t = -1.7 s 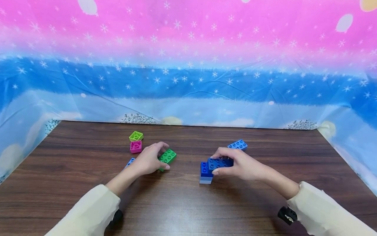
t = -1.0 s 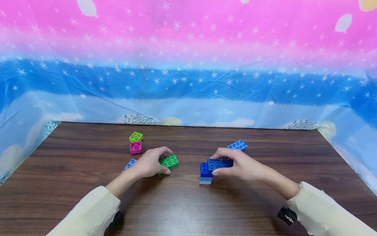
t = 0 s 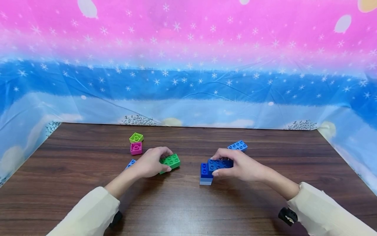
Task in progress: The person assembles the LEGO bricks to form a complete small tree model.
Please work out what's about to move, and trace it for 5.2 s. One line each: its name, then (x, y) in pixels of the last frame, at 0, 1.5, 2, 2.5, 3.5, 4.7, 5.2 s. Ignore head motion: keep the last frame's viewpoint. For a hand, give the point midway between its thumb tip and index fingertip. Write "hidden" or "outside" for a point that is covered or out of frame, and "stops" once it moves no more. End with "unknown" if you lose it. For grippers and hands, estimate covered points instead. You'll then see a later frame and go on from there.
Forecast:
green 2x4 LEGO brick: (170, 162) (195, 165) stops
left hand: (170, 159) (195, 163) stops

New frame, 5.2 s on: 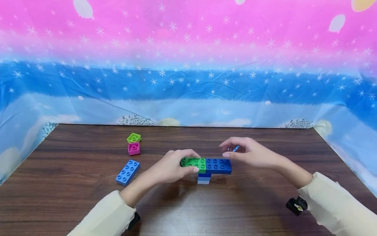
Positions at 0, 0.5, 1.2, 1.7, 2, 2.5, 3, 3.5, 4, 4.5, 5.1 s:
light blue 2x4 LEGO brick: (235, 148) (234, 147) (236, 148) (237, 148) (237, 149) (237, 149) (237, 150) (238, 151) (241, 148) (234, 147) (219, 160)
right hand: (217, 150) (228, 143) (229, 144) (231, 146) (231, 146) (231, 147) (231, 148) (232, 149) (235, 147) (228, 147) (214, 158)

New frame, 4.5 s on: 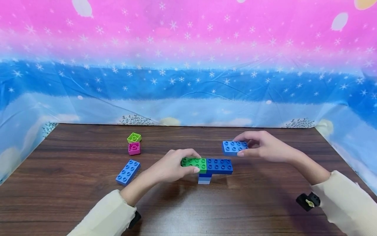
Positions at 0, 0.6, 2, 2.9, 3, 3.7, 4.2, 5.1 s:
light blue 2x4 LEGO brick: (235, 147) (220, 160) (214, 160) stops
left hand: (196, 162) (196, 162) (196, 161) (196, 161) (196, 161) (196, 161) (196, 161) (165, 151)
right hand: (229, 147) (215, 158) (208, 158) stops

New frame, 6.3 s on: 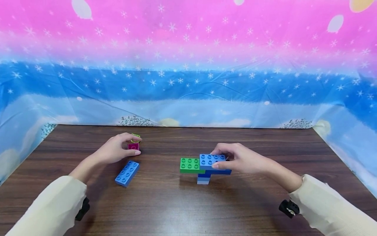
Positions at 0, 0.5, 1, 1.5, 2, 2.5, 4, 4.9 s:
pink 2x2 LEGO brick: (134, 148) (134, 148) (133, 150) (131, 149) (136, 144) (145, 148) (193, 159) (194, 160)
left hand: (140, 145) (140, 145) (139, 148) (134, 147) (138, 143) (146, 147) (189, 157) (192, 158)

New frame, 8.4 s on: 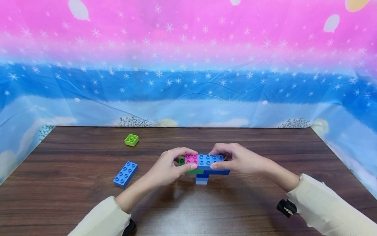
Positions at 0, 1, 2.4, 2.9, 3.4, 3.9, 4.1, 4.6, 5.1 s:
light blue 2x4 LEGO brick: (125, 174) (125, 174) (125, 174) (126, 173) (127, 172) (127, 174) (127, 174) (139, 161) (168, 147)
left hand: (194, 158) (192, 157) (131, 160) (128, 168) (130, 169) (127, 172) (126, 171) (135, 157) (163, 147)

